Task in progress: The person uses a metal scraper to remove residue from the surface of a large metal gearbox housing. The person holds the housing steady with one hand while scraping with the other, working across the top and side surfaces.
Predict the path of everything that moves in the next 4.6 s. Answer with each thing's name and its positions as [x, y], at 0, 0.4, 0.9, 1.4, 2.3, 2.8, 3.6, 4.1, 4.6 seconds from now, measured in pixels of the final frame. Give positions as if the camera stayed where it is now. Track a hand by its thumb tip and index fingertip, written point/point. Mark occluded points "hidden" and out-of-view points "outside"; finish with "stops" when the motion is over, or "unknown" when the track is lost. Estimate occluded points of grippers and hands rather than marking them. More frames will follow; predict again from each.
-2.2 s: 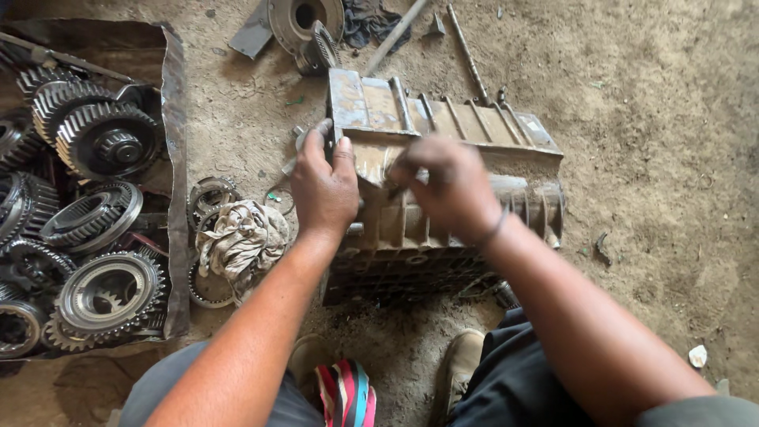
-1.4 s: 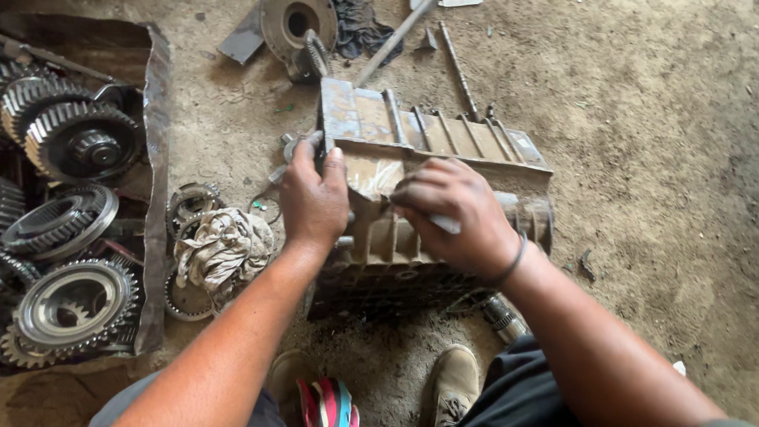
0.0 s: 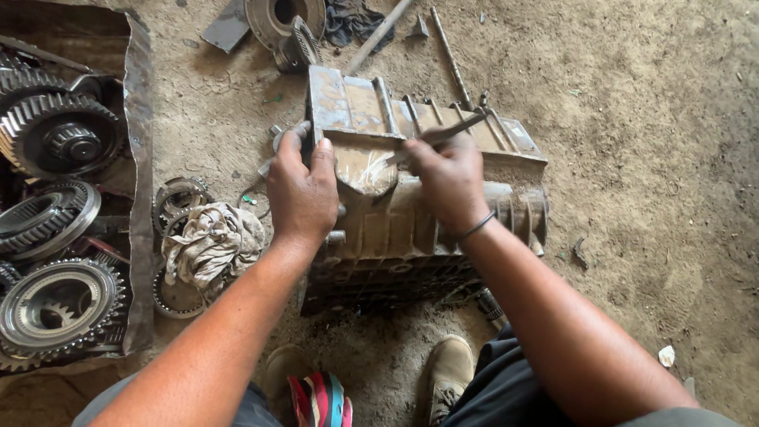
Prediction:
flat dark metal scraper: [439, 135] [425, 129] [421, 134] [421, 138] [434, 134] [435, 133] [429, 128] [430, 115] [414, 116]
right hand: [409, 136]/[406, 148] [400, 141]/[399, 153] [397, 149]/[395, 157] [401, 145]/[404, 158] [402, 141]/[399, 147] [401, 141]/[399, 147] [391, 131]/[393, 144] [396, 123]/[389, 131] [385, 129]/[386, 145]

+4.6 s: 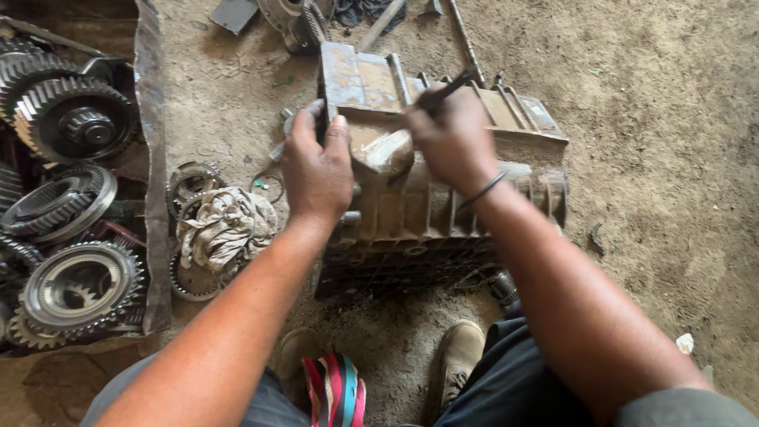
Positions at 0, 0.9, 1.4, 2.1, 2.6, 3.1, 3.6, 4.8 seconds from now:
flat dark metal scraper: [432, 101] [436, 98] [443, 106] [441, 115] [454, 100] [408, 113] [424, 78] [390, 86]
large ribbed metal gearbox housing: [436, 180] [435, 182] [434, 183] [435, 183] [437, 180] [435, 182] [423, 181] [417, 180]
left hand: [335, 118]/[323, 109] [333, 116]/[325, 109] [324, 108]/[340, 118] [325, 106]/[341, 114] [327, 111]/[336, 119] [330, 105]/[336, 104] [320, 109]/[332, 111] [303, 102]/[338, 123]
right hand: [401, 114]/[402, 131] [400, 107]/[395, 120] [411, 116]/[410, 124] [420, 115]/[430, 131] [423, 105]/[420, 122] [390, 115]/[392, 129] [388, 98]/[390, 112] [382, 100]/[390, 111]

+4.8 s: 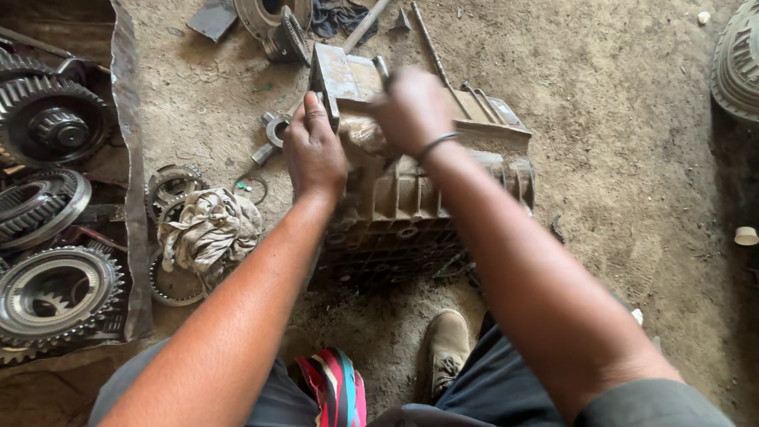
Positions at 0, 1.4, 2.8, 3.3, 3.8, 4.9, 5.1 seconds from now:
flat dark metal scraper: [387, 83] [380, 69] [423, 84] [420, 61] [399, 66] [357, 61] [415, 65]
left hand: [309, 95]/[338, 117] [318, 96]/[344, 121] [319, 97]/[340, 115] [319, 96]/[339, 114] [319, 95]/[338, 111] [327, 94]/[339, 102] [321, 99]/[339, 107]
right hand: [379, 95]/[386, 106] [362, 77]/[369, 86] [390, 102]/[397, 116] [415, 92]/[418, 99] [385, 87]/[387, 96] [362, 79]/[360, 80] [398, 81]/[397, 90]

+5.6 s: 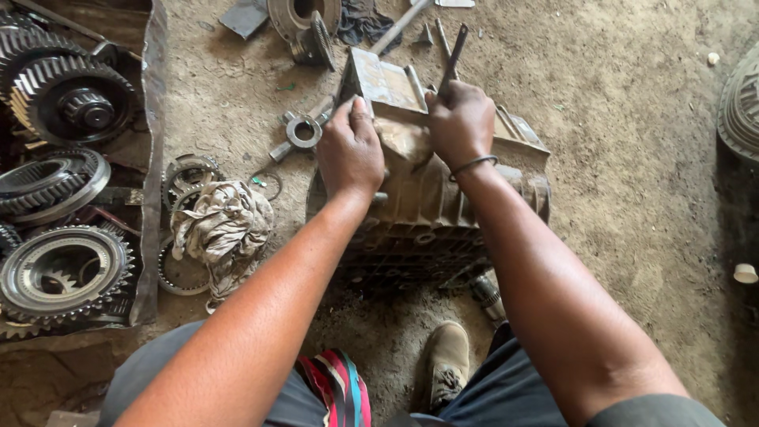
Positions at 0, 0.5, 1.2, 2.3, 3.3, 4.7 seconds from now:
flat dark metal scraper: [448, 76] [445, 71] [385, 72] [462, 105] [426, 109] [423, 112]
large ribbed metal gearbox housing: [433, 173] [432, 173] [429, 173] [459, 169] [465, 164] [467, 168]
right hand: [429, 91]/[427, 98] [428, 87]/[426, 98] [384, 88]/[387, 96] [434, 115]/[437, 118] [409, 110]/[411, 124] [393, 118]/[397, 118]

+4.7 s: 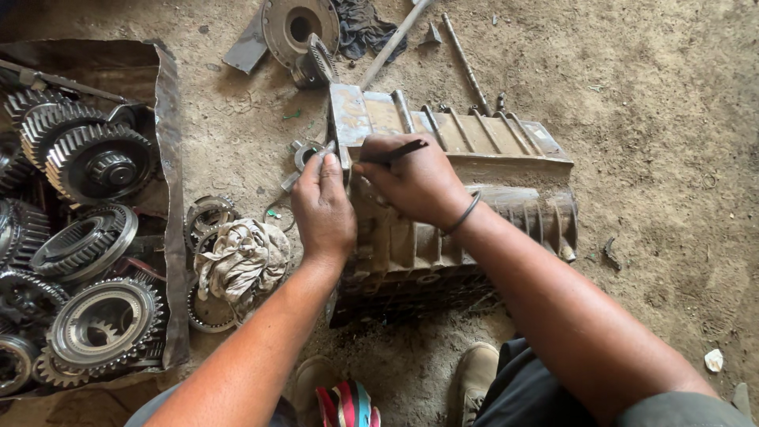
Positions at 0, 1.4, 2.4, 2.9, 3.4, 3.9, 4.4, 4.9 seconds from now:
flat dark metal scraper: [391, 154] [404, 133] [411, 140] [405, 154] [407, 158] [402, 160] [389, 167] [409, 149]
left hand: [327, 153]/[348, 163] [330, 154]/[349, 166] [326, 154]/[349, 169] [327, 152]/[346, 159] [326, 153]/[344, 152] [327, 153]/[346, 157] [326, 149]/[337, 145] [330, 145]/[334, 138]
right hand: [359, 165]/[365, 163] [372, 153]/[379, 154] [375, 158]/[381, 164] [375, 161]/[384, 165] [381, 164]/[385, 165] [379, 165]/[383, 166] [372, 177]/[376, 184] [365, 171]/[374, 177]

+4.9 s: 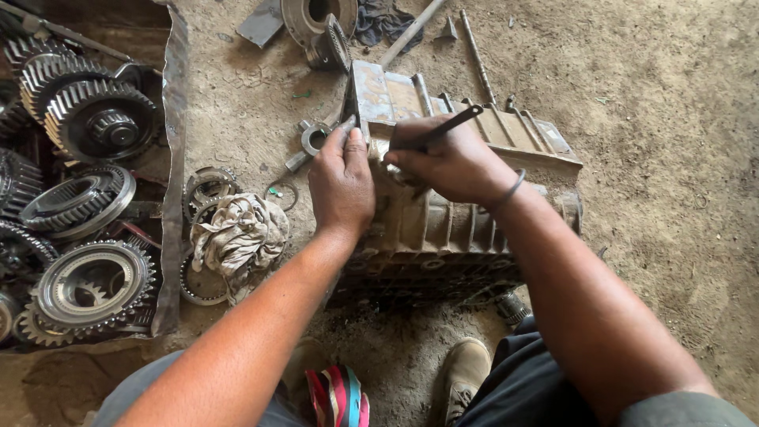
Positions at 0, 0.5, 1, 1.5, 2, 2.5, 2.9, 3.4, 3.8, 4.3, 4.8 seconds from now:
flat dark metal scraper: [432, 134] [429, 126] [404, 126] [382, 96] [372, 99] [340, 83] [362, 99] [415, 96] [409, 128] [419, 130] [455, 150]
large ribbed metal gearbox housing: [453, 191] [453, 189] [452, 193] [451, 195] [438, 200] [437, 203] [439, 202] stops
left hand: [353, 123]/[355, 117] [351, 131]/[354, 124] [349, 130]/[368, 143] [346, 133]/[365, 142] [343, 132]/[364, 137] [342, 135]/[365, 153] [342, 135]/[366, 146] [345, 132]/[365, 143] [343, 129]/[365, 136] [344, 129]/[356, 125] [347, 127]/[360, 121]
right hand: [386, 153]/[394, 160] [383, 153]/[389, 161] [372, 138]/[383, 149] [367, 128]/[376, 131] [357, 130]/[365, 132] [352, 116]/[359, 122] [351, 123]/[364, 131] [380, 134]/[390, 132] [377, 135]/[384, 139] [381, 135]/[384, 146] [422, 157]/[419, 161]

